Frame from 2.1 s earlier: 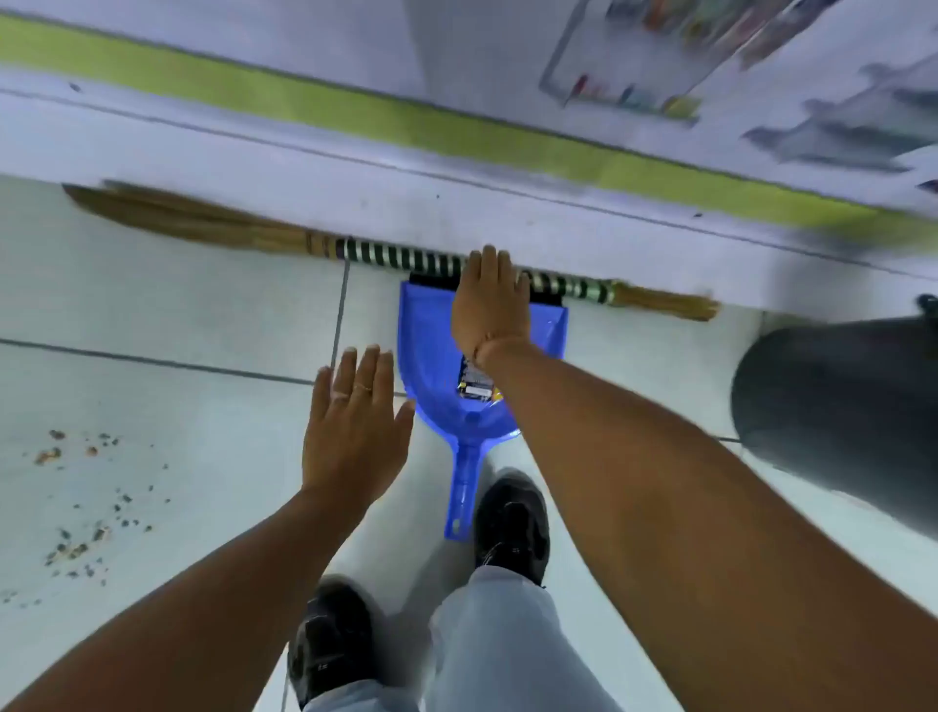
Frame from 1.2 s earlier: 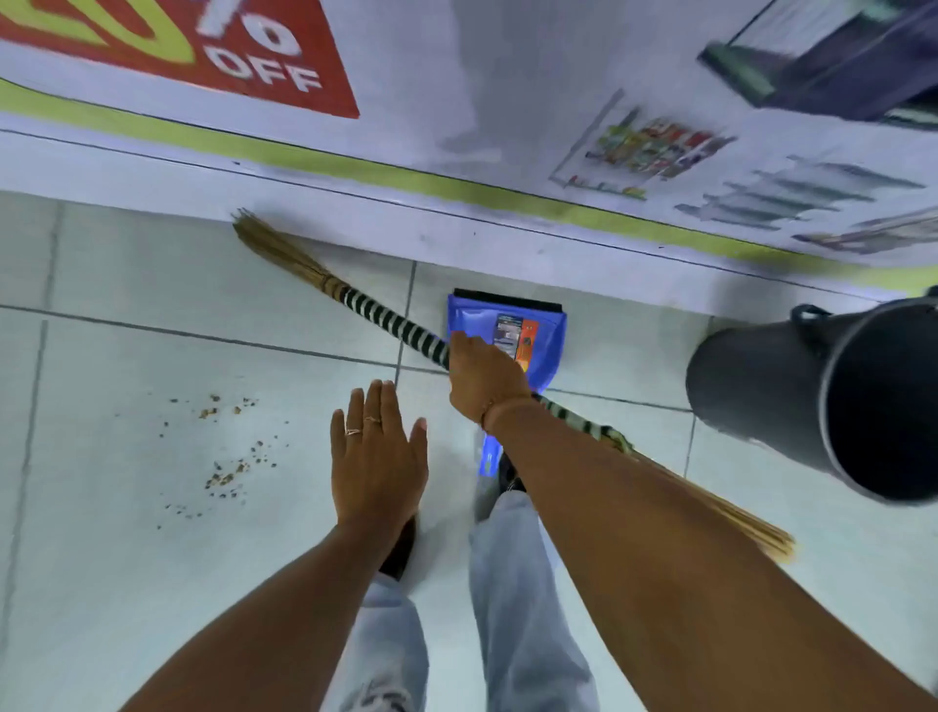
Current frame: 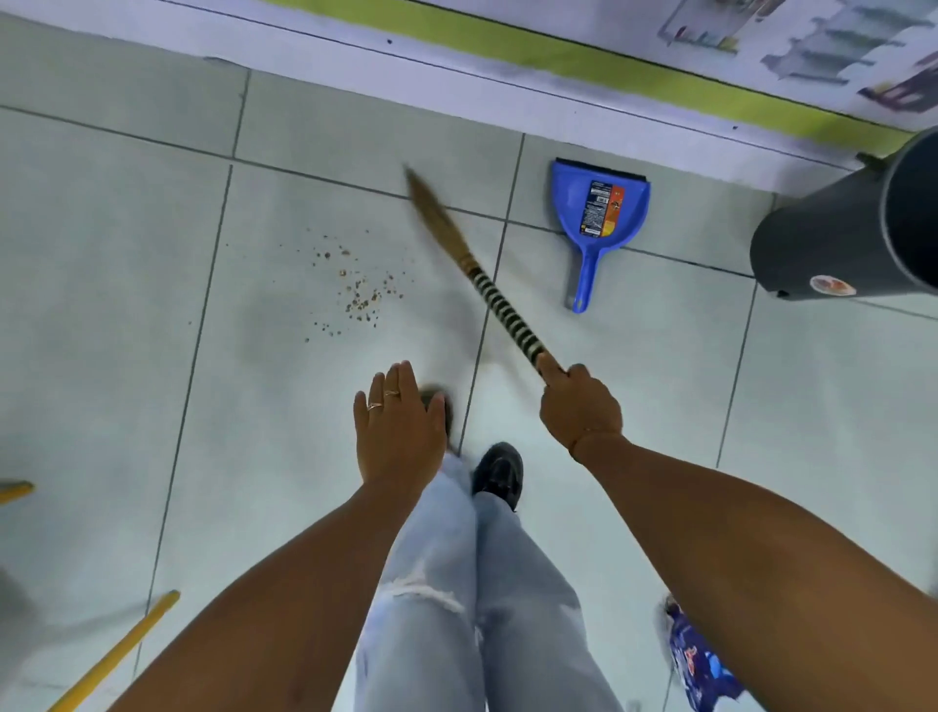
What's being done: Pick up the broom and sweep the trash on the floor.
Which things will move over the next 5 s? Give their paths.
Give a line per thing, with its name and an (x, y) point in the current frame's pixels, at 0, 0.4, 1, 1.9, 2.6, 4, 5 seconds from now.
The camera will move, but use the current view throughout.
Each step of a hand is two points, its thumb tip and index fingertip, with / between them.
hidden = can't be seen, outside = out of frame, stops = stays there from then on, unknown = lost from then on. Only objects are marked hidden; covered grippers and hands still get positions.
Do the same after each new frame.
grass broom with striped handle: (510, 319) (425, 397) (308, 394) (350, 346) (139, 363) (119, 471) (149, 339)
pile of small brown crumbs: (356, 294) (356, 294) (324, 286) (334, 301) (301, 310) stops
left hand: (422, 403)/(387, 372) (340, 436)/(312, 401) (220, 429)/(199, 394) (262, 432)/(237, 399) (53, 466)/(49, 436) outside outside
right hand: (543, 391)/(533, 357) (437, 442)/(443, 429) (326, 464)/(337, 434) (389, 388)/(399, 377) (148, 424)/(168, 401) (124, 518)/(149, 511) (139, 373)/(148, 381)

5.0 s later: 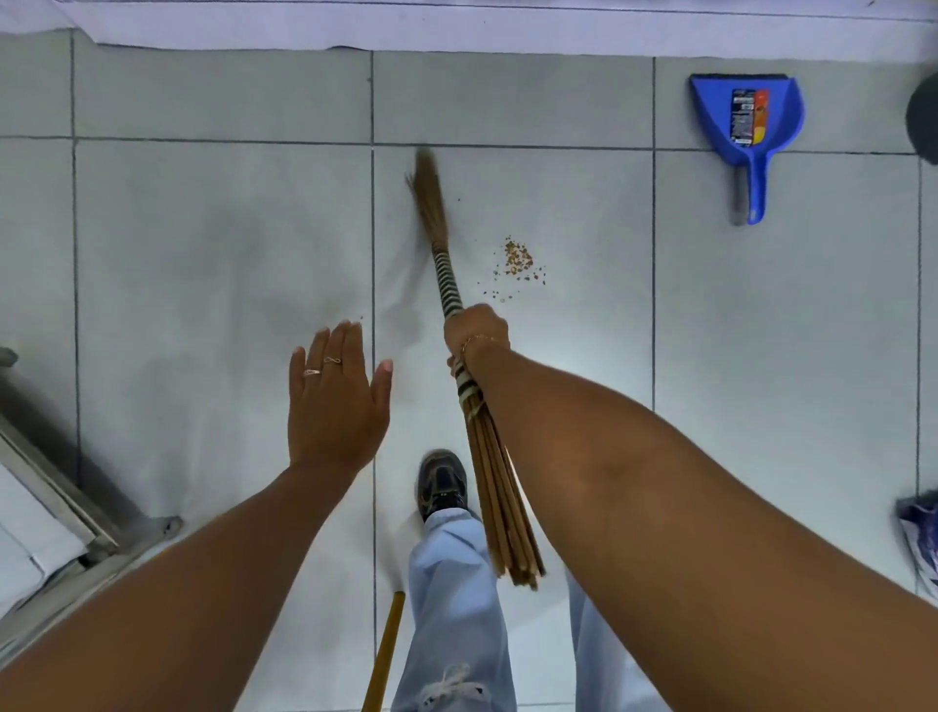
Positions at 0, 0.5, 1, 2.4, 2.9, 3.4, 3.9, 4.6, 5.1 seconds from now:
grass broom with striped handle: (448, 288) (482, 366) (451, 328) (641, 360) (655, 321) (667, 319) (640, 346) (590, 406) (585, 384)
pile of small brown crumbs: (517, 260) (521, 262) (524, 263) (524, 263) (524, 263) (524, 263) (541, 265) (582, 277) (556, 268)
left hand: (378, 364)/(344, 331) (372, 387)/(340, 350) (387, 405)/(351, 371) (608, 411)/(557, 389) (594, 419)/(550, 394) (592, 402)/(548, 376) (594, 407)/(550, 381) (544, 412)/(510, 374) (559, 395)/(527, 357)
right hand: (452, 321)/(453, 332) (479, 426)/(477, 427) (465, 360)/(469, 370) (691, 384)/(678, 383) (720, 386)/(704, 364) (702, 369)/(701, 361) (687, 403)/(676, 385) (594, 450)/(598, 453) (590, 439)/(590, 438)

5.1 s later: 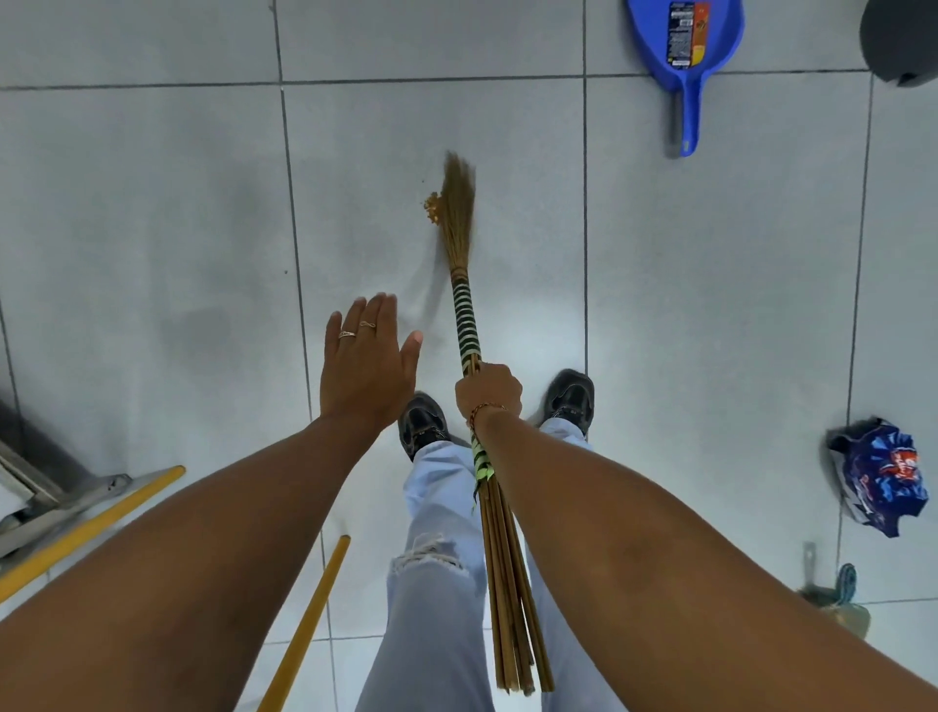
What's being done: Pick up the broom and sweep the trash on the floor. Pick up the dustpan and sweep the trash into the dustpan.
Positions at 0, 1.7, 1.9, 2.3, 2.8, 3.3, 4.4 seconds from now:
grass broom with striped handle: (466, 326) (795, 86) (764, 115) (789, 102) (753, 55) (587, 192) (558, 269)
blue plastic dustpan: (687, 44) (687, 44) (686, 39) (674, 35) (653, 28) (485, 205) (407, 284)
pile of small brown crumbs: (434, 207) (437, 209) (437, 209) (437, 209) (437, 209) hidden (428, 239)
left hand: (411, 334)/(385, 298) (749, 98)/(711, 97) (714, 116)/(676, 109) unknown
right hand: (468, 380)/(475, 380) (799, 130)/(796, 149) (769, 162)/(770, 166) (801, 151)/(799, 155) (771, 90)/(776, 96) (603, 234)/(609, 220) (586, 281)/(578, 269)

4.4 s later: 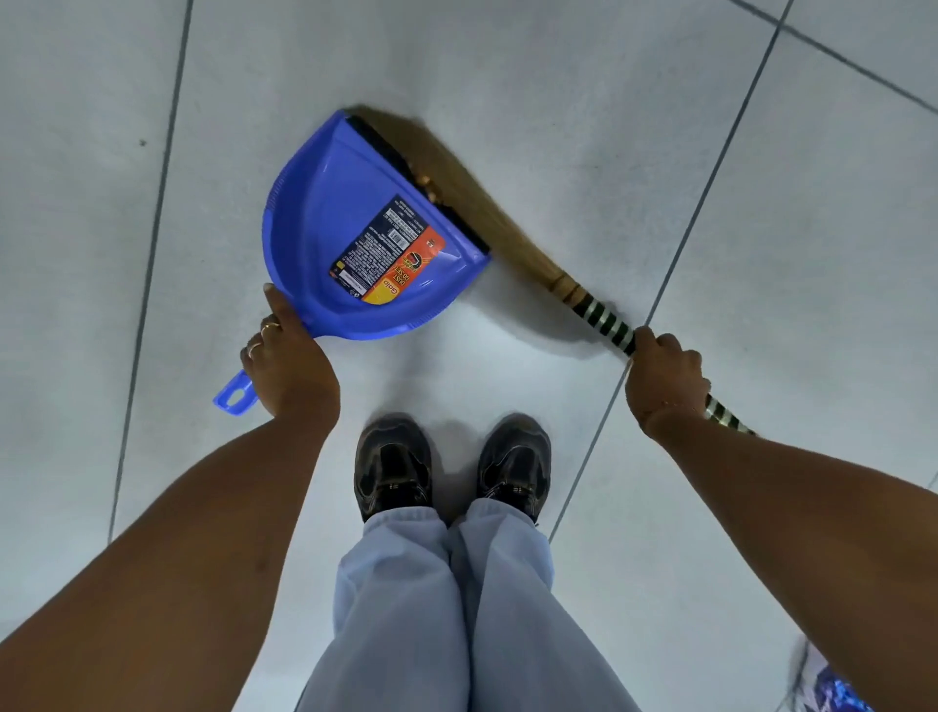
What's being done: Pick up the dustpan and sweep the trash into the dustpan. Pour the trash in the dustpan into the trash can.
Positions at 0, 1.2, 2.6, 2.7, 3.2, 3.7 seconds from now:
grass broom with striped handle: (616, 329) (805, 414) outside outside outside outside
blue plastic dustpan: (363, 252) (302, 150) outside outside outside outside
pile of small brown crumbs: (428, 188) (345, 132) outside outside hidden hidden
left hand: (289, 349)/(258, 289) (271, 457)/(203, 389) outside outside outside outside
right hand: (657, 372)/(647, 341) (811, 542)/(838, 448) outside outside outside outside

